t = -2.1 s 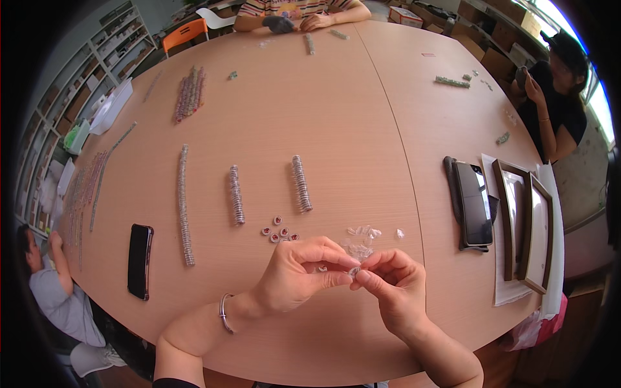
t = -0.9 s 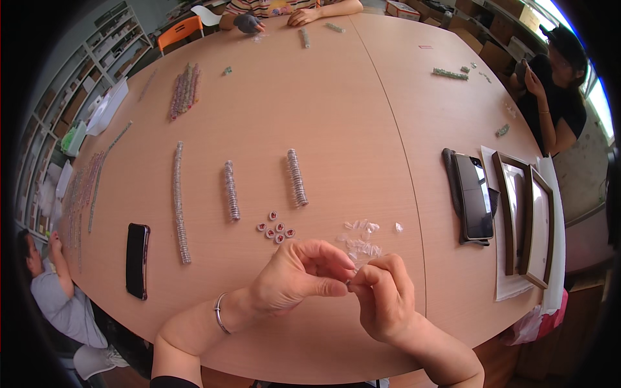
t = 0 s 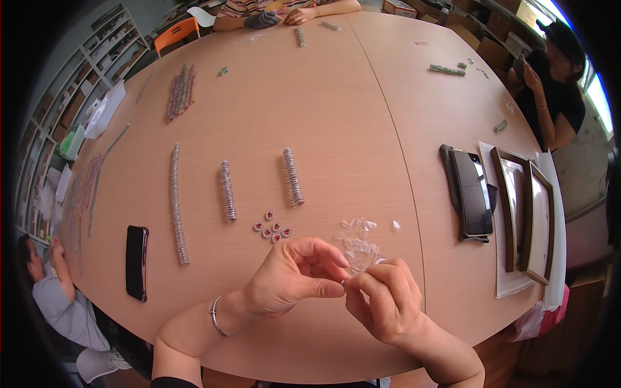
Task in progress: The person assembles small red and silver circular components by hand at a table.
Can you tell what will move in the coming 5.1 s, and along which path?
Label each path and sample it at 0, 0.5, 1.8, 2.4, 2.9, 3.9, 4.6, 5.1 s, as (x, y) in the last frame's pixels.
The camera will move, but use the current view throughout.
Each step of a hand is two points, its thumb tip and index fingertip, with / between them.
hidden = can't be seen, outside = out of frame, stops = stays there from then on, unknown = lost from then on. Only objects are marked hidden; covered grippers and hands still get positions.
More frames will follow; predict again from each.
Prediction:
red and silver ring component: (343, 282) (343, 284) (310, 197) stops
red and silver ring component: (276, 227) (276, 227) hidden (315, 241) (343, 274) (339, 284) (306, 211) hidden
left hand: (339, 294)/(340, 266) (334, 290)/(339, 263) (288, 224)/(286, 214) (313, 245)/(314, 239) (337, 280)/(346, 266) (330, 292)/(333, 272) (303, 216)/(303, 207) (309, 205)/(309, 184)
right hand: (353, 279)/(355, 277) (352, 286)/(355, 283) (368, 252)/(371, 247) (349, 261)/(353, 255) (341, 279)/(346, 271) (342, 292)/(345, 288) (347, 275)/(352, 275) (347, 275)/(354, 276)

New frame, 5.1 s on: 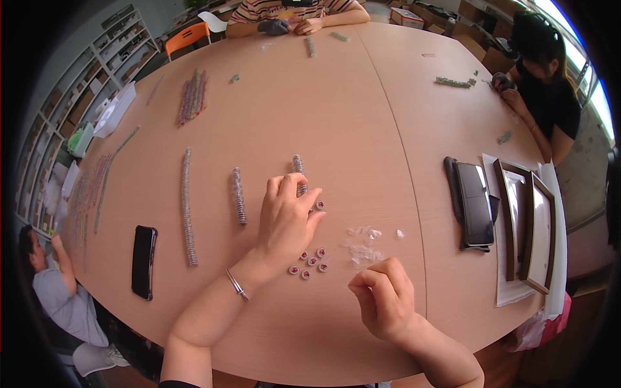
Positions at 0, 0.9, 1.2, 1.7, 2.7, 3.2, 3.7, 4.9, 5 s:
red and silver ring component: (319, 205) (363, 268) (361, 270) (360, 270) (360, 283) (359, 278) (309, 214) hidden hidden
left hand: (317, 212)/(318, 192) (355, 273)/(360, 259) (353, 274)/(360, 262) (355, 279)/(355, 264) (355, 294)/(353, 279) (350, 278)/(359, 261) (309, 214)/(306, 210) (276, 223)/(271, 213) (278, 224)/(273, 214)
right hand: (353, 281)/(360, 281) (369, 266)/(373, 264) (366, 270)/(371, 263) (362, 279)/(368, 272) (362, 287)/(370, 279) (363, 284)/(363, 278) (357, 281)/(359, 277) (376, 257)/(378, 251) (376, 258)/(377, 251)

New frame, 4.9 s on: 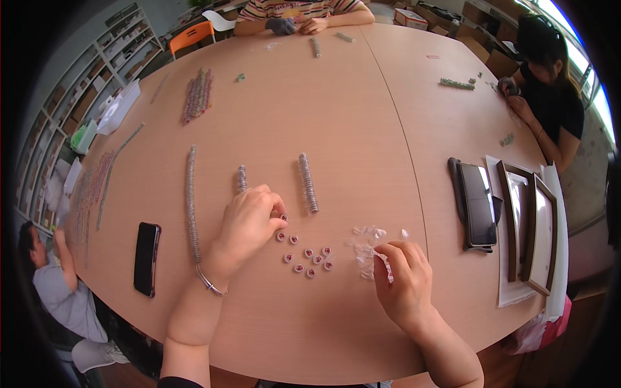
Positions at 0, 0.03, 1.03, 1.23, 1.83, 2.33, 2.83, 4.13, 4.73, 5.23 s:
red and silver ring component: (283, 217) (285, 217) (359, 271) (364, 271) (361, 268) (322, 218) (315, 213) hidden hidden hidden
red and silver ring component: (293, 240) (293, 240) (293, 240) (293, 240) (293, 240) hidden hidden (358, 269) (359, 273) (357, 280)
left hand: (280, 222)/(275, 212) (282, 223)/(277, 213) (354, 276)/(356, 266) (359, 275)/(361, 263) (353, 271)/(364, 258) (325, 227)/(329, 216) (313, 217)/(310, 209) (356, 275)/(360, 263) (359, 282)/(356, 272) (355, 289)/(353, 277)
right hand: (380, 257)/(381, 250) (379, 257)/(381, 251) (366, 269)/(369, 265) (367, 271)/(374, 265) (366, 275)/(370, 273) (364, 279)/(364, 276) unknown

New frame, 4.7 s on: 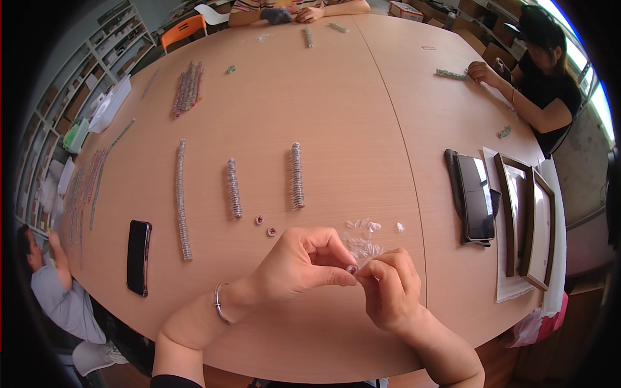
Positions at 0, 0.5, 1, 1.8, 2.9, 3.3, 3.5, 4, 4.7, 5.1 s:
red and silver ring component: (352, 270) (350, 276) (347, 280) (303, 211) hidden hidden hidden hidden hidden hidden
red and silver ring component: (271, 232) (271, 232) (271, 232) hidden (311, 252) (331, 277) (331, 286) (333, 291) stops
left hand: (353, 278)/(349, 268) (349, 285)/(346, 272) (345, 289)/(343, 274) (300, 214)/(297, 210) (301, 254)/(302, 248) (328, 282)/(337, 265) (328, 291)/(338, 274) (329, 296)/(335, 284) unknown
right hand: (356, 270)/(362, 271) (357, 279)/(357, 268) (357, 283)/(357, 276) (363, 271)/(364, 269) (366, 255)/(365, 252) (339, 278)/(341, 276) (339, 289)/(338, 283) (338, 291)/(336, 285) (339, 292)/(342, 286) (340, 298)/(339, 294)

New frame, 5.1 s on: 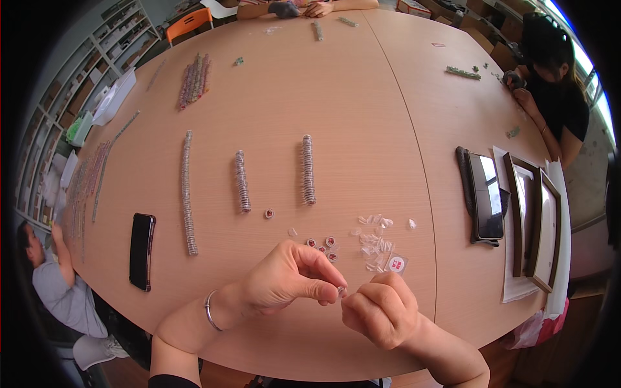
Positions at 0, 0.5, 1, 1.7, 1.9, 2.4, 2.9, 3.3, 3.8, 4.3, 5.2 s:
red and silver ring component: (342, 291) (317, 224) (314, 205) hidden hidden hidden hidden hidden hidden hidden hidden
red and silver ring component: (289, 248) (289, 248) (291, 248) (294, 248) (309, 240) (343, 278) (344, 285) (344, 283) (331, 240) (316, 207) hidden
left hand: (335, 295)/(340, 285) (308, 223)/(316, 220) (307, 207)/(307, 204) (296, 252)/(290, 244) (308, 250)/(307, 241) (339, 284)/(341, 269) (342, 287)/(346, 275) (339, 292)/(347, 279) (321, 243)/(329, 232) (308, 212)/(308, 208) (278, 219)/(280, 211)
right hand: (351, 294)/(351, 290) (362, 282)/(363, 281) (365, 276)/(366, 275) (374, 250)/(379, 248) (365, 258)/(369, 254) (353, 279)/(355, 278) (351, 285)/(352, 273) (352, 283)/(354, 280) (349, 291)/(348, 289) (355, 283)/(356, 280) (374, 251)/(378, 243)

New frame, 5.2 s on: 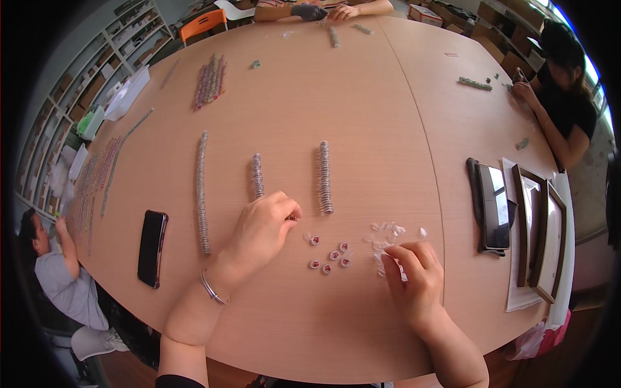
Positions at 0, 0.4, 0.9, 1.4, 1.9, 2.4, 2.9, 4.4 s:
red and silver ring component: (294, 217) (350, 277) (358, 289) (361, 287) (359, 288) (359, 281) (331, 221) hidden
left hand: (292, 223)/(295, 215) (342, 280)/(354, 259) (352, 295)/(355, 272) (355, 295)/(350, 275) (349, 291)/(334, 277) (350, 280)/(350, 273) (325, 224)/(316, 221) (326, 250)/(328, 243)
right hand: (384, 257)/(389, 249) (366, 278)/(366, 271) (358, 292)/(364, 286) (366, 290)/(367, 283) (366, 291)/(366, 287) (361, 293)/(361, 287) (363, 285)/(363, 281) (376, 265)/(374, 251)

